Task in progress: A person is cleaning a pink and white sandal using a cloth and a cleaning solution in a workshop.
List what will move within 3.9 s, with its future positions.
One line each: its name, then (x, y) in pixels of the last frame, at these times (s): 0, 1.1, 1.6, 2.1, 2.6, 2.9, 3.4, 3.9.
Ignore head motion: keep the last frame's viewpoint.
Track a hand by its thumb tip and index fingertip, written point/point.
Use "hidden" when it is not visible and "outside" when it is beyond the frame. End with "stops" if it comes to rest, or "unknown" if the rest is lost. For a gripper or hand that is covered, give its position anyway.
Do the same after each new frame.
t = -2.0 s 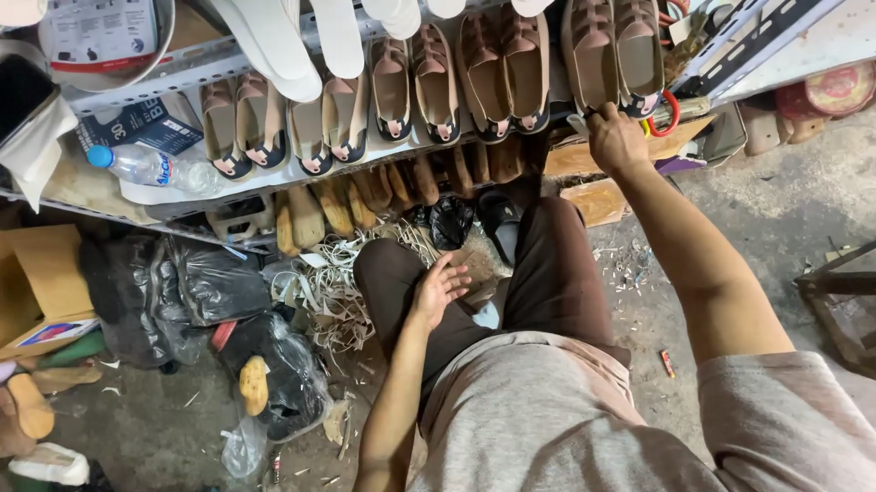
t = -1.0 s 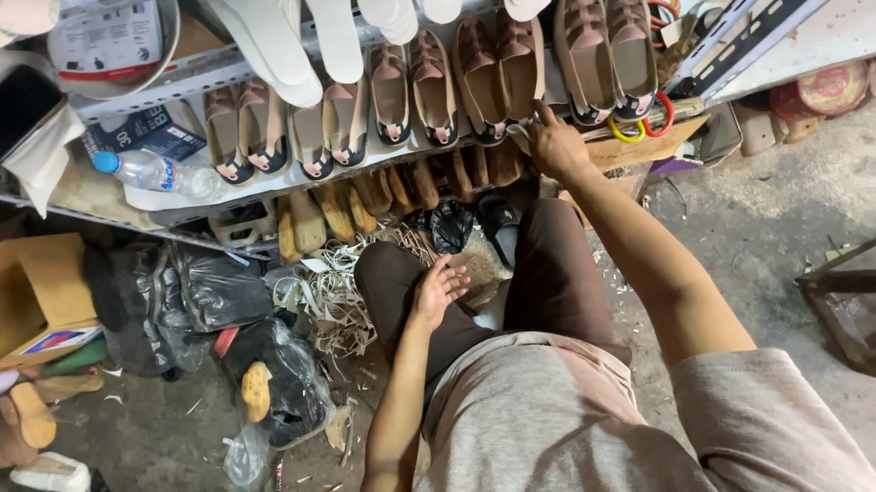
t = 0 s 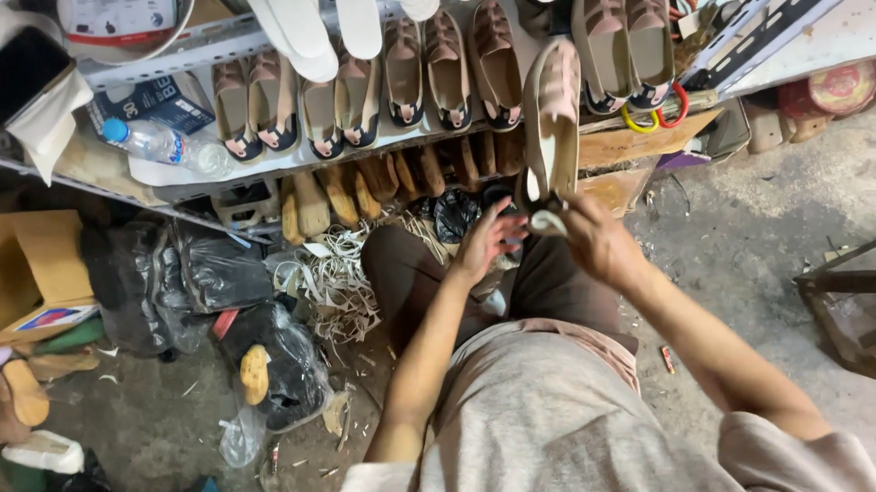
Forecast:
pink and white sandal: (552, 120) (503, 176) (482, 199) (478, 212) (486, 213) (485, 213) (490, 219) (496, 232)
yellowish cleaning cloth: (550, 223) (612, 219) (597, 173) (513, 216) (548, 161) (600, 150) (592, 163) (599, 181)
left hand: (493, 209)/(510, 198) (490, 210)/(467, 193) (435, 254)/(500, 216) (426, 263)/(497, 236) (445, 263)/(512, 250) (423, 273)/(505, 256) (427, 281)/(510, 251) (434, 304)/(515, 259)
right hand: (563, 234)/(555, 214) (630, 211)/(616, 204) (613, 180)/(607, 179) (536, 232)/(505, 213) (550, 177)/(546, 162) (616, 153)/(609, 159) (618, 163)/(607, 161) (618, 174)/(611, 170)

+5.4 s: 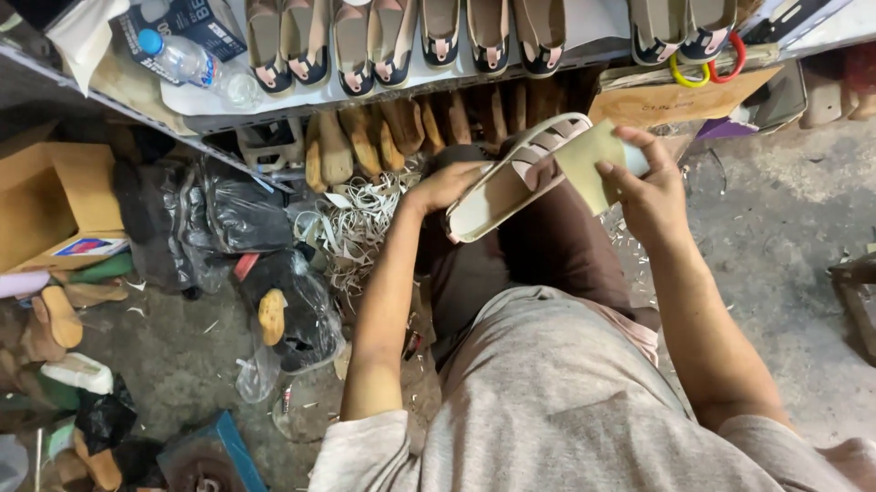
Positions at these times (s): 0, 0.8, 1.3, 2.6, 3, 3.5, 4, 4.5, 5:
yellowish cleaning cloth: (600, 164) (543, 139) (542, 138) (462, 68) (463, 85) (463, 92) (462, 94) (460, 85) (540, 82)
clear plastic bottle with blue cap: (197, 66) (197, 66) (197, 66) (335, 100) (352, 103) (352, 88) (351, 90) (356, 85) (221, 87)
left hand: (482, 171)/(494, 167) (521, 134)/(524, 130) (494, 122)/(501, 113) (388, 117)/(358, 54) (390, 107)/(407, 61) (391, 126)/(413, 58) (385, 125)/(407, 61) (396, 118)/(390, 50) (237, 80)/(184, 85)
right hand: (603, 164)/(624, 129) (557, 148)/(564, 138) (551, 131)/(545, 120) (474, 73)/(466, 46) (459, 71)/(450, 59) (476, 79)/(465, 70) (475, 83)/(464, 72) (479, 81)/(468, 72) (560, 79)/(545, 63)

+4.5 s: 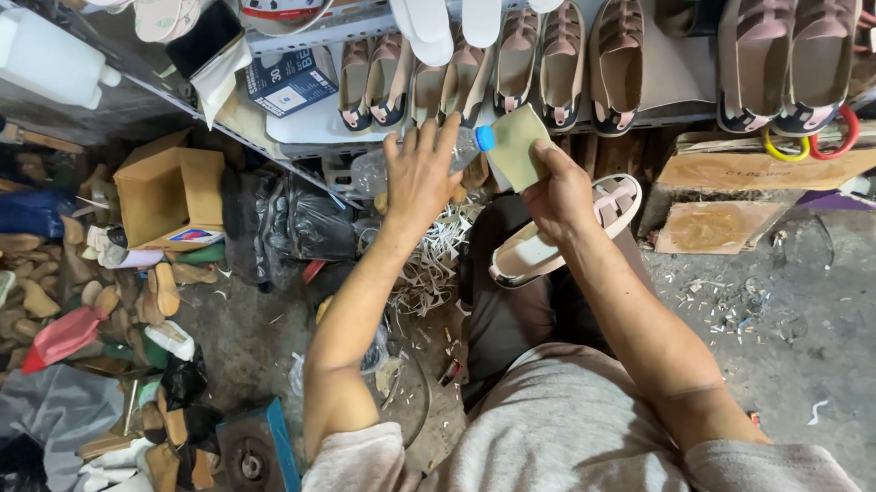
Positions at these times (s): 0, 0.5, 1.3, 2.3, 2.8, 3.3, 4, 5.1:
pink and white sandal: (561, 235) (561, 235) (561, 235) (582, 227) (569, 179) (570, 178) (577, 155) (579, 158)
yellowish cleaning cloth: (520, 146) (598, 153) (667, 163) (680, 116) (696, 131) (629, 157) (586, 192) (557, 200)
clear plastic bottle with blue cap: (416, 160) (311, 142) (283, 93) (301, 108) stops
left hand: (455, 173)/(455, 117) (324, 128)/(282, 129) (313, 82)/(263, 92) (507, 241)/(542, 250) (493, 225)/(565, 228) (488, 222)/(564, 224) (504, 210)/(557, 207) (520, 196)/(564, 191)
right hand: (538, 145)/(529, 134) (619, 154)/(606, 134) (688, 167)/(680, 140) (708, 122)/(698, 118) (715, 177)/(721, 137) (639, 215)/(622, 175) (608, 219)/(586, 190) (555, 236)/(554, 209)

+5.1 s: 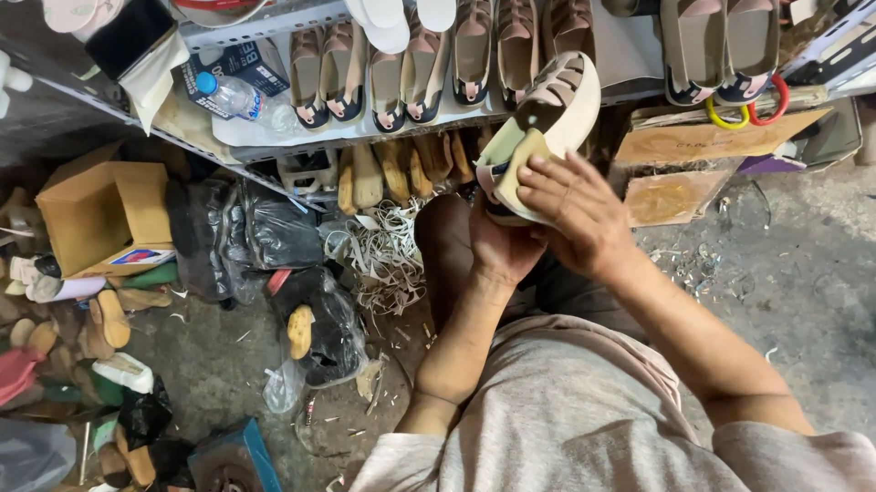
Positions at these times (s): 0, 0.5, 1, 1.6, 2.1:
pink and white sandal: (542, 134) (539, 145) (538, 137) (537, 163) (530, 183)
yellowish cleaning cloth: (526, 175) (539, 199) (540, 202) (593, 137) (582, 147)
left hand: (486, 177)/(530, 168) (490, 175)/(542, 169) (479, 185)/(532, 166) (460, 217)/(541, 215) (456, 243)/(529, 229)
right hand: (527, 211)/(524, 184) (541, 237)/(522, 216) (547, 219)/(530, 204) (608, 155)/(597, 142) (605, 173)/(593, 157)

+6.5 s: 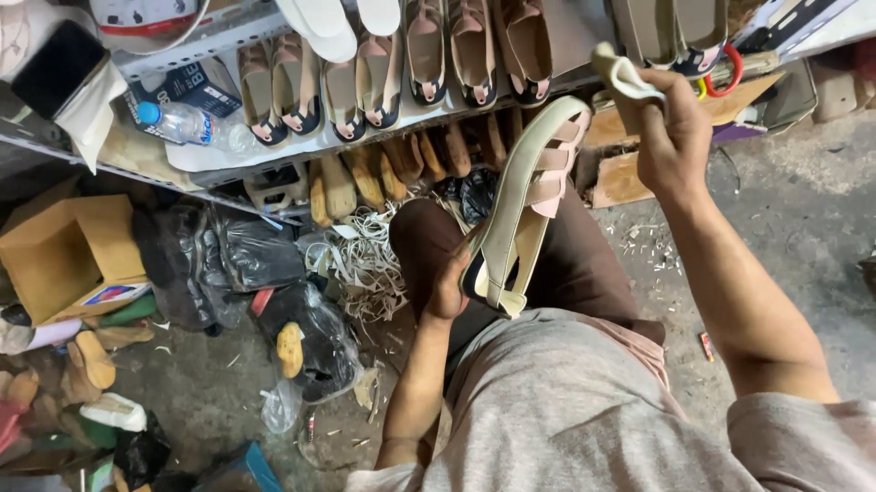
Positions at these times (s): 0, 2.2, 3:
pink and white sandal: (528, 202) (505, 204) (503, 201)
yellowish cleaning cloth: (627, 85) (543, 112) (567, 123)
left hand: (467, 246)/(491, 218) (482, 267)/(453, 241) (484, 280)/(457, 245)
right hand: (644, 104)/(629, 75) (549, 141)/(539, 127) (577, 144)/(570, 132)

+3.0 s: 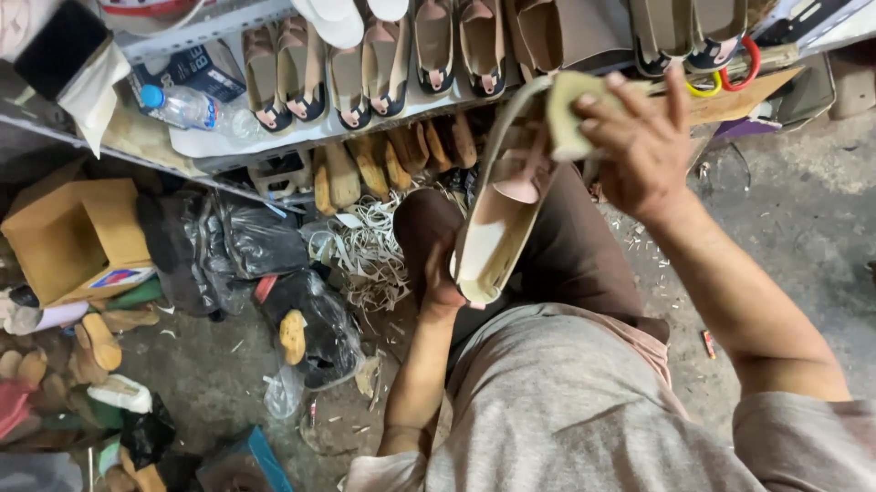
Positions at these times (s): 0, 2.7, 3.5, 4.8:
pink and white sandal: (509, 194) (524, 193) (524, 188) (531, 195)
yellowish cleaning cloth: (578, 115) (610, 96) (547, 178) (599, 102)
left hand: (488, 274)/(462, 238) (472, 272)/(470, 232) (455, 224)/(480, 220) (471, 222)/(532, 218)
right hand: (588, 137)/(581, 124) (624, 110)/(607, 106) (562, 198)/(534, 189) (607, 112)/(610, 96)

